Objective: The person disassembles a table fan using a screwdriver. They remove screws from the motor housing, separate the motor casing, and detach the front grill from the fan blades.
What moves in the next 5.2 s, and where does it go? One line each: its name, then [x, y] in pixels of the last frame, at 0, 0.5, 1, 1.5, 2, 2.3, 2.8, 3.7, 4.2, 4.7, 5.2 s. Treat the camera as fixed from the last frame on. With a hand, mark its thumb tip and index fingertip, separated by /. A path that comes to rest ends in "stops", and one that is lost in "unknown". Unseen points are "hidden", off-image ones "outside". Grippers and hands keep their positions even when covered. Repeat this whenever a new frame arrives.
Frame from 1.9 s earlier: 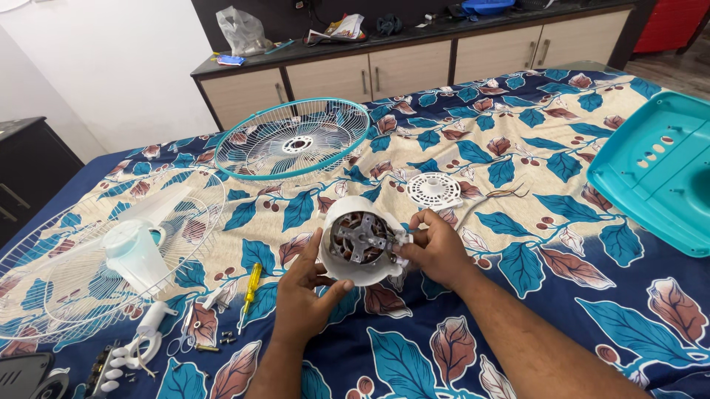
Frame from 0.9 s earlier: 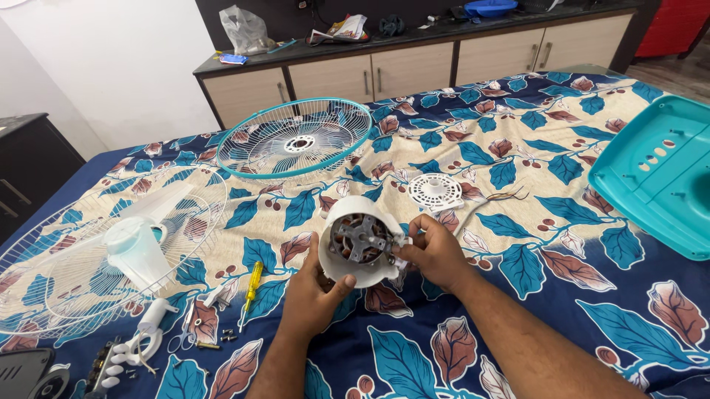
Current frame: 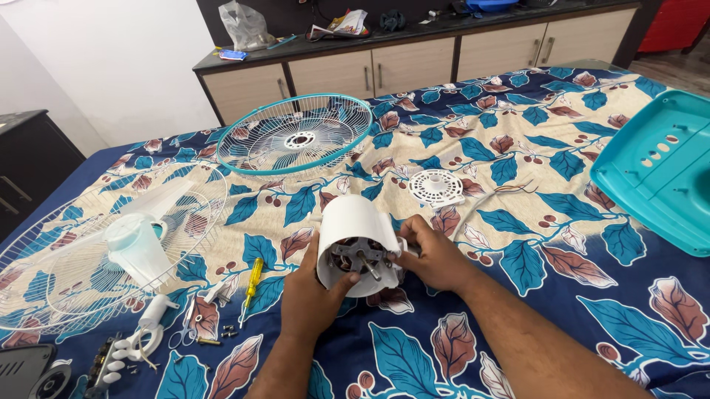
yellow screwdriver: [252, 287] [252, 287] [252, 287] [252, 287] [252, 287] [252, 287] [259, 267] [277, 230] [274, 255] [271, 276] [271, 276]
left hand: [361, 277]/[317, 231] [367, 278]/[316, 234] [354, 271]/[321, 236] [341, 264]/[318, 242] [342, 264]/[319, 256] [345, 270]/[319, 253] [265, 288]/[272, 273] [275, 234]/[278, 221] [281, 231]/[271, 224] [356, 261]/[313, 229] [358, 262]/[316, 231]
right hand: [390, 258]/[402, 238] [386, 259]/[400, 228] [410, 278]/[401, 233] [400, 271]/[404, 227] [401, 273]/[406, 231] [400, 284]/[399, 223] [418, 262]/[404, 222] [452, 234]/[463, 222] [451, 248]/[459, 236] [444, 260]/[452, 225] [420, 261]/[420, 229]

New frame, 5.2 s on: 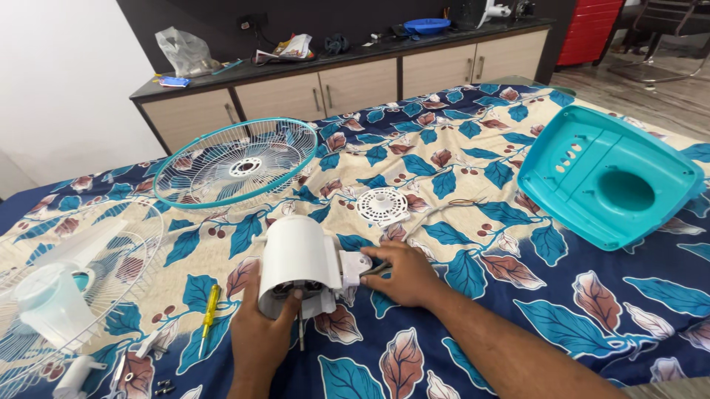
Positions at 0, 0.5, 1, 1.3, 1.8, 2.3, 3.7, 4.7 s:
left hand: [298, 292]/[254, 263] [300, 292]/[260, 262] [299, 292]/[258, 261] [299, 291]/[259, 261] [298, 292]/[258, 262] [299, 293]/[260, 264] [272, 293]/[239, 261] [278, 298]/[240, 262]

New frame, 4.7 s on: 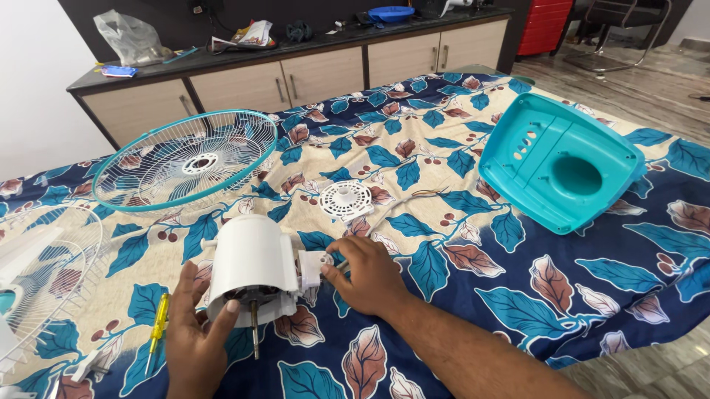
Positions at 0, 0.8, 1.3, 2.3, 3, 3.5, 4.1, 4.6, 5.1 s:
white fan motor housing: [254, 265] [258, 268] [259, 268] [259, 268] [260, 267] [257, 267] [260, 265] [259, 251] [255, 256]
left hand: [231, 304]/[188, 268] [202, 289]/[189, 280] [170, 349]/[142, 346] [213, 319]/[191, 301] [241, 320]/[216, 305] [237, 312]/[184, 288] [263, 304]/[234, 266] [259, 286]/[209, 251] [258, 292]/[211, 255]
right hand: [324, 270]/[332, 254] [342, 237]/[337, 250] [253, 334]/[261, 345] [262, 338]/[266, 356] [302, 354]/[313, 349] [364, 208]/[384, 171] [329, 276]/[310, 243] [323, 253]/[300, 225] [341, 235]/[330, 214]

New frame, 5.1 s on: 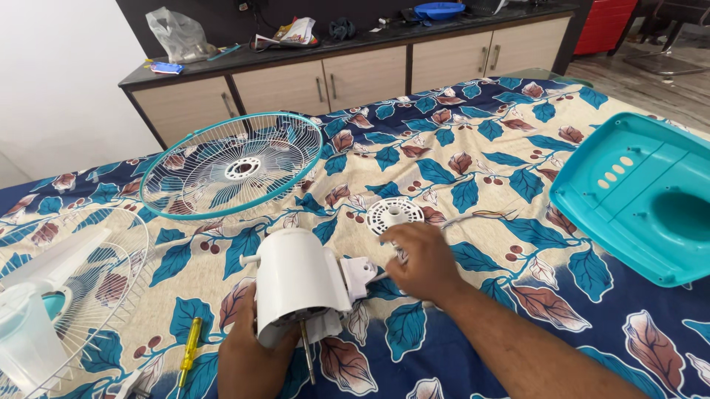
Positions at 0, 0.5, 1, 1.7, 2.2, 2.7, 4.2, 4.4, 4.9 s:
white fan motor housing: [301, 284] [305, 280] [303, 280] [300, 279] [301, 279] [297, 276] [299, 246] [413, 198] [413, 198]
round white perforated motor cover: [395, 215] [398, 226] [407, 217] [457, 219] [483, 221] [510, 212] stops
left hand: [302, 325]/[254, 280] [282, 340]/[244, 280] [278, 344]/[240, 283] [289, 329]/[251, 288] [295, 332]/[253, 294] [287, 325]/[267, 293] [264, 321]/[211, 277] [269, 340]/[234, 295] [251, 354]/[239, 327]
right hand: [394, 265]/[382, 240] [394, 257]/[413, 230] [395, 248]/[423, 232] [452, 258]/[474, 231] [503, 252]/[503, 230] [367, 312]/[367, 260] [351, 273]/[355, 242] [365, 260]/[370, 241] [353, 308]/[345, 303]

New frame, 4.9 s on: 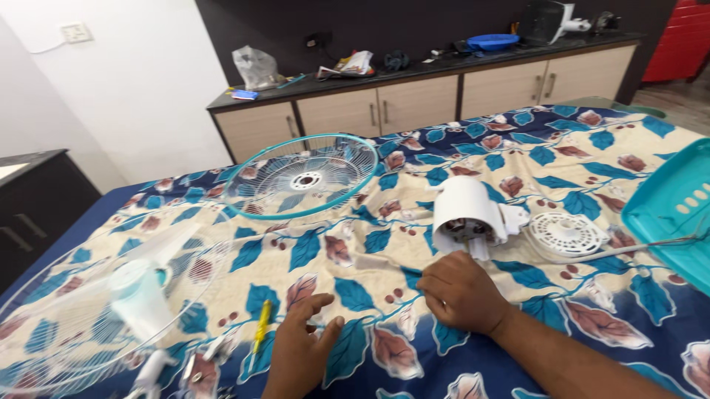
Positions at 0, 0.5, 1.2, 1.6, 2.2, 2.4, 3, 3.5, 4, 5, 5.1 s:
white wire fan grill: [122, 301] [122, 301] [144, 289] [222, 253] [407, 282] [394, 291] [373, 294] [377, 293] stops
translucent three-blade fan propeller: [135, 279] [135, 279] [155, 271] [234, 236] [402, 265] [387, 273] [367, 281] [369, 273] [298, 223] [204, 261] [204, 261]
left hand: [339, 321]/[329, 300] [185, 325]/[197, 334] [179, 313]/[194, 310] [248, 339]/[261, 333] [328, 332]/[340, 342] [326, 332]/[337, 345] [310, 364]/[269, 346] [321, 368]/[292, 349] [279, 336]/[247, 332] [229, 342]/[205, 344] [247, 350]/[215, 354]
right hand: [428, 292]/[422, 286] [383, 316]/[388, 310] [383, 315]/[388, 310] [402, 269]/[411, 247] [541, 265]/[510, 255] [528, 273]/[502, 259] [522, 269]/[485, 283] [517, 273]/[484, 290] [516, 271]/[487, 291] [510, 266]/[498, 277] [493, 269]/[500, 270]

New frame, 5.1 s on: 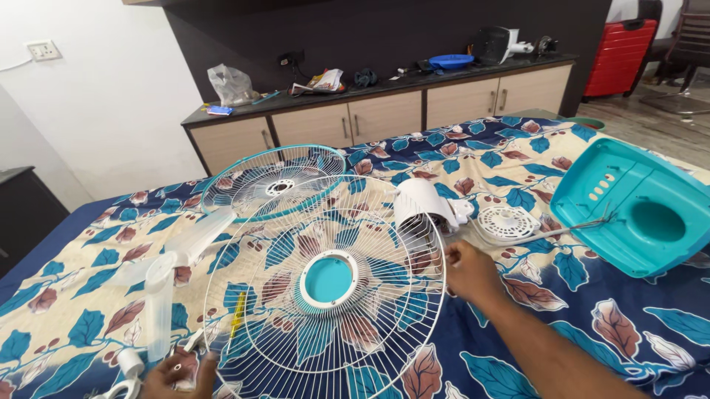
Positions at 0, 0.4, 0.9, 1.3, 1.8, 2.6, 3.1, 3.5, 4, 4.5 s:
white fan motor housing: [423, 209] [424, 209] [450, 196] stops
yellow screwdriver: [236, 321] [236, 321] [236, 321] [236, 321] [235, 319] [321, 279] [371, 247] [370, 259] [366, 265] [357, 273]
white wire fan grill: [330, 283] [330, 284] [332, 288] [348, 282] stops
left hand: [210, 352]/[177, 360] [222, 356]/[221, 367] [219, 351]/[223, 357] [243, 340]/[248, 355] [235, 344]/[227, 343] [284, 303]/[284, 303] [346, 313]/[340, 276] [356, 319]/[348, 299] stops
right hand: [435, 256]/[444, 257] [413, 253]/[424, 255] [453, 218]/[458, 232] [457, 225]/[469, 234] [459, 239]/[460, 251] [395, 260]/[401, 250] [357, 248]/[357, 262] [357, 260]/[360, 273] [350, 277]/[359, 272] [345, 285]/[350, 247]

